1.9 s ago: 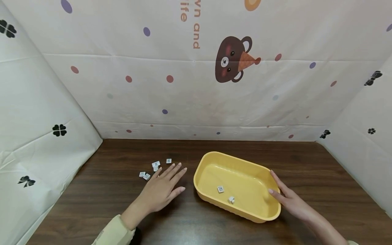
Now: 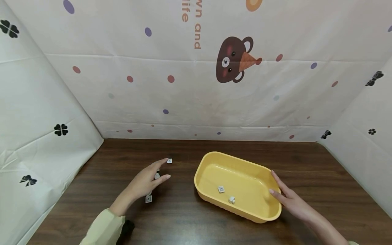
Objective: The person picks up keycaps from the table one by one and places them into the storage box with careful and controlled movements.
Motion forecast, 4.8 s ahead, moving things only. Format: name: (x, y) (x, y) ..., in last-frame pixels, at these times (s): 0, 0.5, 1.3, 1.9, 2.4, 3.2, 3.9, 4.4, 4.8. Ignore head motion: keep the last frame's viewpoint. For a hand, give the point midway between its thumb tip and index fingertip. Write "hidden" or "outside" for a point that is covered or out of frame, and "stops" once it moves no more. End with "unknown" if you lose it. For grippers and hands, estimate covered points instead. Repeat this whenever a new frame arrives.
small white keycap: (157, 176) (157, 176) (157, 176) (157, 176) (156, 179) (155, 180) (159, 177) (164, 179) (167, 179)
left hand: (169, 168) (166, 169) (162, 171) (160, 175) (159, 179) (158, 181) (162, 178) (168, 180) (171, 180)

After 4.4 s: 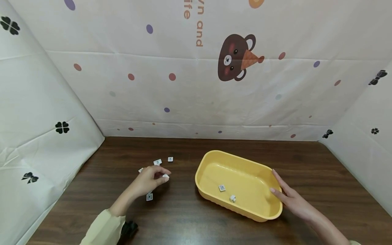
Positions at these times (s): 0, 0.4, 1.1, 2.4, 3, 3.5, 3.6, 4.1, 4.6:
small white keycap: (165, 177) (168, 177) (176, 177) (192, 176) (204, 176) (210, 178) (212, 177) (218, 179) (224, 179)
left hand: (169, 178) (172, 178) (180, 179) (197, 178) (208, 177) (215, 179) (217, 179) (223, 181) (229, 182)

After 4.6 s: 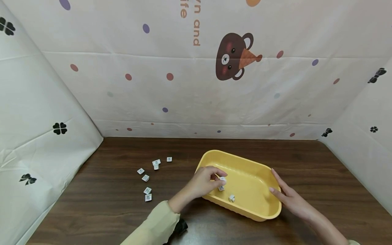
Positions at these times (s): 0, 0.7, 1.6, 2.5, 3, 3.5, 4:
small white keycap: (223, 179) (230, 179) (236, 180) (236, 188) stops
left hand: (228, 181) (235, 180) (241, 182) (238, 186) (241, 183) (241, 178) (240, 178)

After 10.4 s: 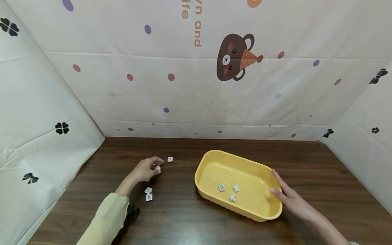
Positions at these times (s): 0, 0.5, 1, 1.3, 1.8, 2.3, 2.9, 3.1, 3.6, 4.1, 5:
small white keycap: (158, 168) (159, 171) (160, 169) (162, 169) (166, 168) (170, 169) (179, 172) (183, 172) (192, 172) (201, 172) (212, 173)
left hand: (162, 168) (161, 172) (161, 170) (164, 169) (168, 169) (172, 170) (180, 173) (184, 173) (195, 173) (204, 173) (215, 174)

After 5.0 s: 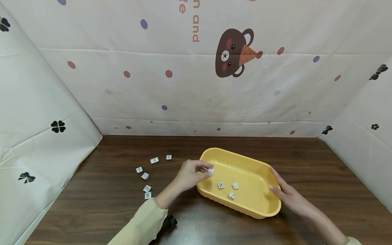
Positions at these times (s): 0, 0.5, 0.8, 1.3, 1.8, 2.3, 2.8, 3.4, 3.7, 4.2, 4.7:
small white keycap: (211, 171) (217, 173) (220, 174) (225, 174) (230, 177) (229, 182) (231, 188) stops
left hand: (214, 172) (220, 174) (224, 174) (229, 175) (234, 178) (234, 183) (234, 179) (235, 173) (235, 174) unknown

